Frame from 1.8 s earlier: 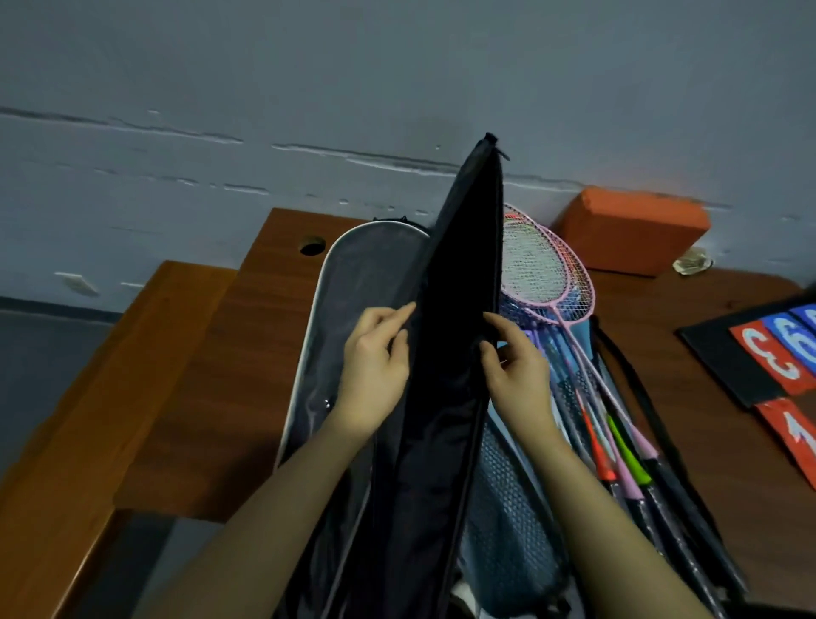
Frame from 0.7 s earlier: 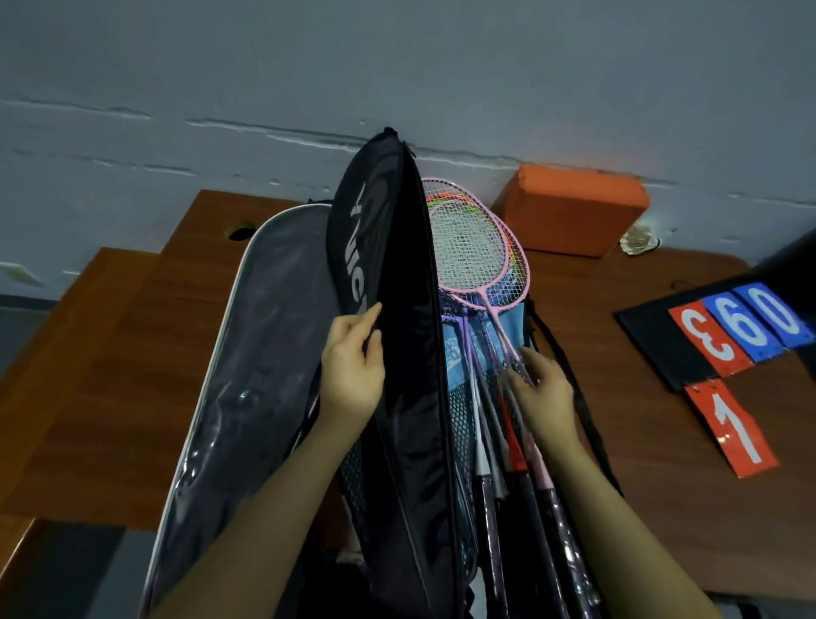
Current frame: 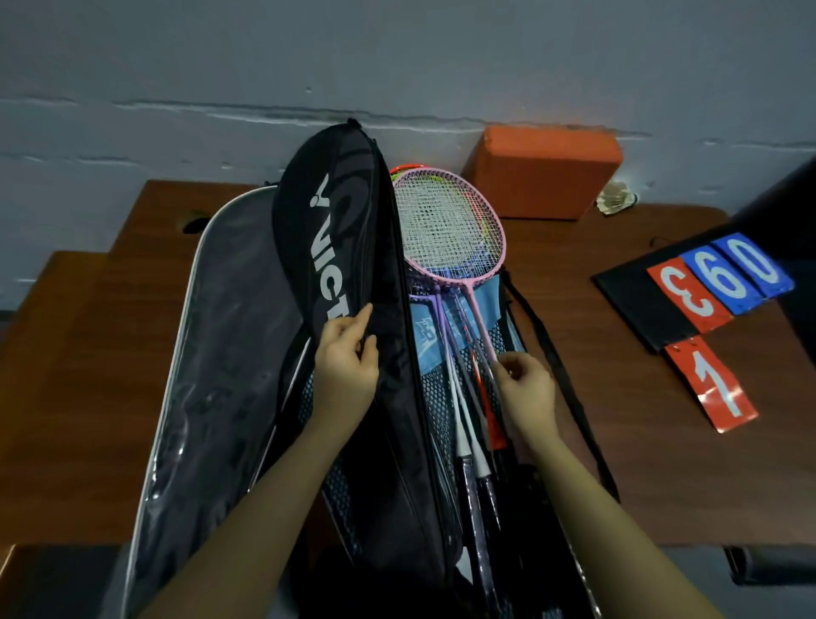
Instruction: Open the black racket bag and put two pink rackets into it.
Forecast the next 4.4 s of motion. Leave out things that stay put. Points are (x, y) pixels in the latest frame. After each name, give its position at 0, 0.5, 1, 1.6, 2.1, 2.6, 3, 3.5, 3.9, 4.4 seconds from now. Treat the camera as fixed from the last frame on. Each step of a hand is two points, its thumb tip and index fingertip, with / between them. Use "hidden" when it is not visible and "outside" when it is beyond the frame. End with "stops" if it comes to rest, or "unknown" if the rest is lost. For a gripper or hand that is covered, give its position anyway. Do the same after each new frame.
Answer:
black Victor racket bag: (367, 345) (365, 345) (358, 345) (377, 357) (391, 375) (356, 378) (344, 368) (342, 399) (347, 421) (333, 415)
pair of pink rackets: (491, 351) (490, 330) (484, 347) (524, 360) (472, 396) (404, 355) (392, 372) (407, 415) (411, 442) (398, 432)
left hand: (370, 334)/(365, 300) (353, 338)/(339, 294) (344, 335)/(327, 293) (377, 327)/(371, 299) (401, 338)/(395, 309) (344, 364)/(335, 331) (359, 366)/(357, 344) (406, 520)/(380, 459) (407, 604)/(370, 540) (368, 600)/(366, 542)
right hand: (495, 363)/(495, 360) (482, 339)/(480, 332) (474, 339)/(463, 340) (527, 371)/(509, 366) (477, 416)/(472, 400) (392, 366)/(405, 329) (387, 388)/(399, 348) (446, 559)/(442, 493) outside/(459, 578) outside/(456, 582)

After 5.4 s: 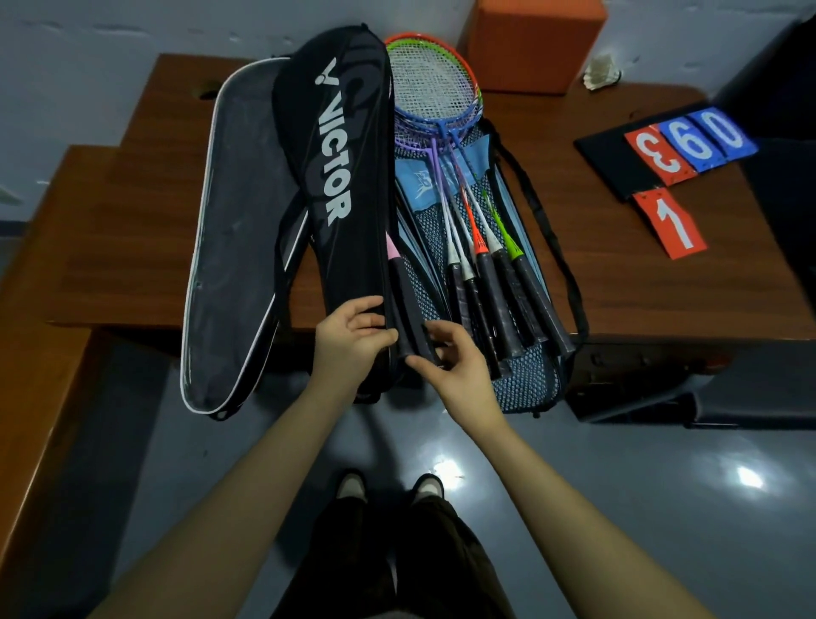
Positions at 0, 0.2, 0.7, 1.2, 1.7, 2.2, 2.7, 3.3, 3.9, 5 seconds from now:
black Victor racket bag: (347, 211) (341, 207) (335, 196) (332, 189) (373, 203) (379, 199) (369, 178) (352, 159) (351, 185) (241, 165)
pair of pink rackets: (390, 239) (381, 230) (385, 250) (388, 267) hidden hidden hidden (371, 89) (371, 89) (300, 220)
left hand: (394, 335)/(383, 302) (384, 319)/(374, 285) (384, 287)/(371, 251) (376, 278)/(365, 243) (413, 315)/(417, 277) (414, 274)/(403, 245) (373, 134)/(369, 113) (363, 67)/(344, 60) (306, 87)/(305, 66) (209, 96)/(175, 50)
right hand: (408, 361)/(422, 326) (413, 369)/(418, 321) (415, 330)/(406, 289) (385, 326)/(390, 281) (443, 333)/(452, 306) (447, 290)/(453, 267) (398, 147)/(411, 128) (363, 130)/(363, 109) (372, 129)/(386, 97) (229, 95)/(234, 63)

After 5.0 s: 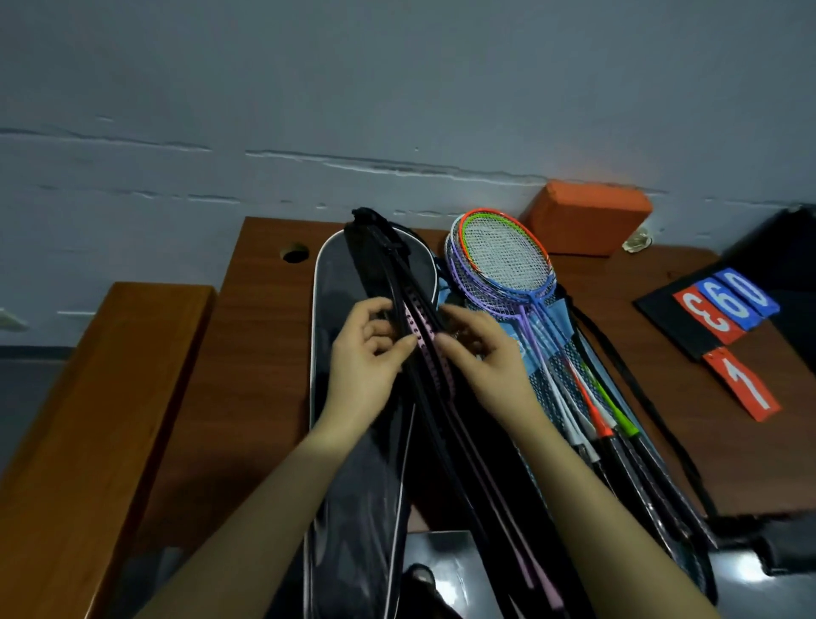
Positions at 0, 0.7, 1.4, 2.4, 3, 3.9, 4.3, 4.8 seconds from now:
black Victor racket bag: (453, 408) (471, 429) (480, 457) (457, 452) (394, 412) (432, 433) (427, 432) (453, 462)
pair of pink rackets: (459, 428) (465, 424) (483, 438) hidden hidden hidden hidden hidden
left hand: (413, 335)/(397, 303) (433, 363)/(423, 327) (421, 296)/(421, 287) (441, 362)/(449, 345) (372, 317)/(378, 311) (461, 392)/(458, 395) (437, 379)/(440, 368) (496, 448)/(489, 434)
right hand: (436, 336)/(437, 304) (430, 275)/(420, 265) (450, 306)/(439, 300) (477, 367)/(471, 365) (461, 402)/(453, 396) (490, 427)/(484, 426) (533, 475)/(526, 473) (548, 490)/(543, 487)

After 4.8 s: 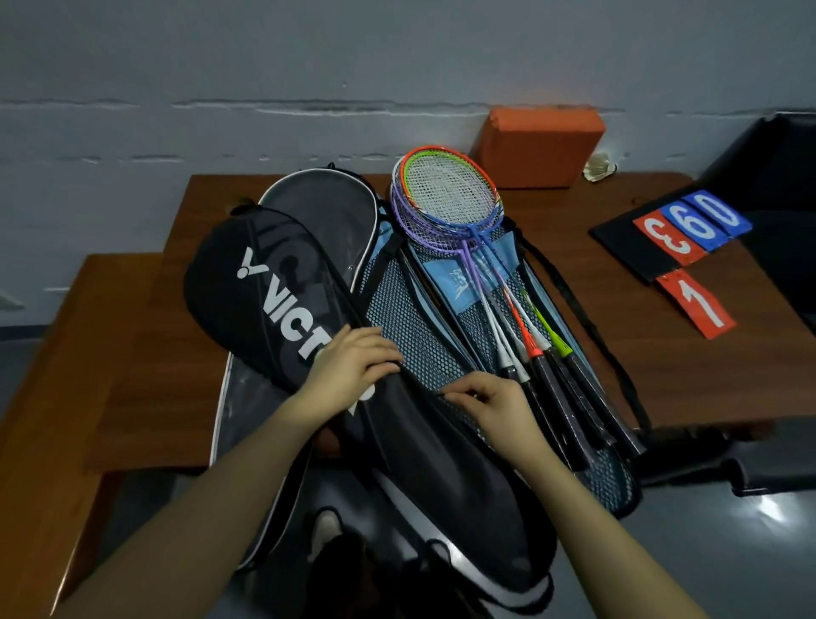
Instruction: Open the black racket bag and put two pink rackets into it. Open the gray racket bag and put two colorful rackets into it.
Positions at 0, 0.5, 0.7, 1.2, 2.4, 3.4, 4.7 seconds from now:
black Victor racket bag: (357, 376) (360, 371) (359, 378) (347, 352) (336, 379) (187, 323) (170, 317)
left hand: (400, 362)/(401, 352) (442, 401)/(451, 377) (459, 421)/(455, 408) (444, 375)/(445, 369) (365, 423)/(327, 396) (149, 343)/(136, 309) (189, 368)/(205, 347)
right hand: (448, 396)/(442, 393) (498, 431)/(491, 429) (495, 433)/(489, 430) (549, 453)/(540, 452) (405, 416)/(399, 372) (188, 352)/(209, 304) (182, 397)/(192, 386)

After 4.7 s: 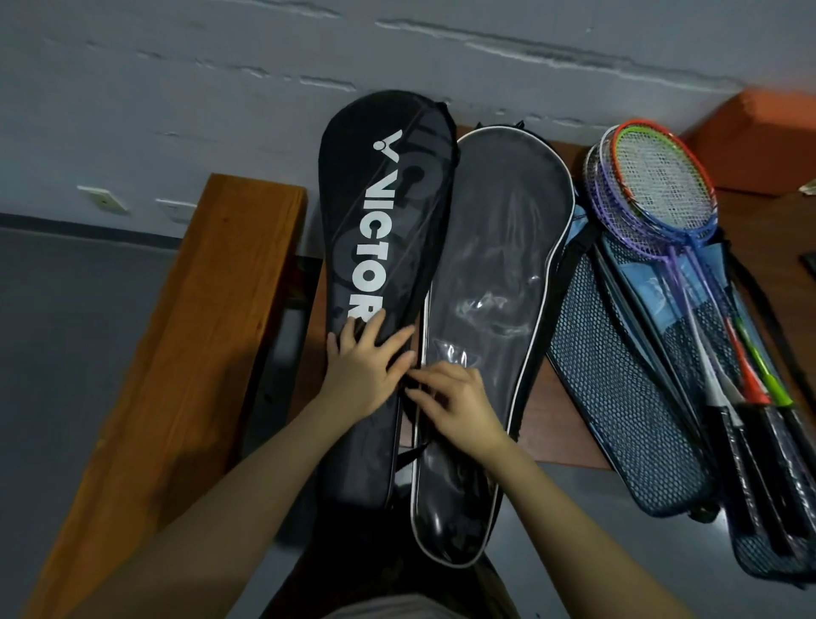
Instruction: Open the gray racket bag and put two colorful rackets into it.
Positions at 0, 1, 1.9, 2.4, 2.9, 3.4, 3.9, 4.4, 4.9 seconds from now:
gray racket bag with white piping: (485, 319) (485, 330) (573, 370) (553, 367) (585, 352) (612, 342) (663, 328) (670, 336) (661, 337)
pair of orange, green and blue rackets: (724, 313) (724, 313) (724, 313) (724, 313) (724, 313) (724, 313) (724, 313) (724, 313) (743, 308)
left hand: (411, 355)/(408, 328) (431, 386)/(426, 354) (656, 294)/(612, 271) (613, 306)/(633, 296) (613, 329)/(597, 269) (647, 298)/(647, 245) (694, 280)/(709, 238) (687, 287)/(695, 251) (687, 286)/(694, 257)
right hand: (411, 388)/(404, 372) (533, 371)/(532, 366) (662, 351)/(671, 346) (620, 352)/(634, 326) (652, 323)/(671, 286) (707, 309)/(708, 286) (756, 298)/(760, 275) (750, 323)/(749, 313) (761, 332)/(753, 323)

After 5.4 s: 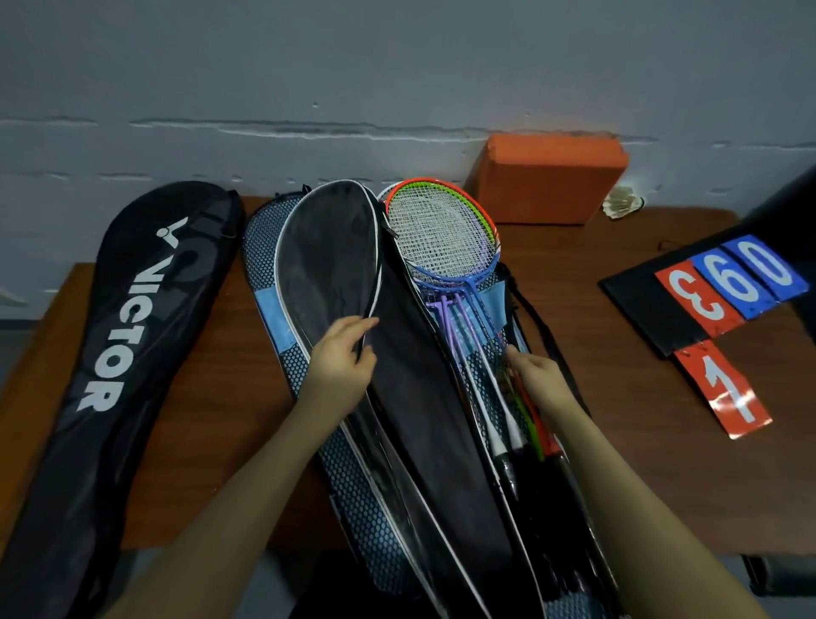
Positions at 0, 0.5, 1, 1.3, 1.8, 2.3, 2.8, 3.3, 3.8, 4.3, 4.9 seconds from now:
gray racket bag with white piping: (389, 396) (384, 398) (379, 400) (388, 400) (415, 373) (427, 385) (417, 386) (448, 420) (422, 411) (372, 398) (378, 423)
pair of orange, green and blue rackets: (497, 347) (482, 365) (504, 358) (537, 356) (554, 400) (556, 415) (554, 434) (522, 446) (452, 385) (417, 373) (424, 390)
left hand: (367, 346)/(376, 317) (365, 344)/(372, 314) (366, 340)/(371, 309) (384, 323)/(385, 293) (407, 295)/(405, 269) (418, 300)/(416, 275) (419, 295)/(415, 274) (462, 335)/(461, 309) (420, 340)/(420, 315) (403, 325)/(403, 307) (463, 548)/(432, 478)
right hand: (508, 340)/(513, 364) (484, 371)/(484, 383) (492, 364)/(489, 370) (541, 361)/(523, 392) (557, 417)/(544, 415) (559, 433)/(544, 404) (560, 467)/(549, 431) (534, 479)/(524, 446) (452, 400)/(455, 378) (435, 401)/(434, 378) (501, 568)/(502, 504)

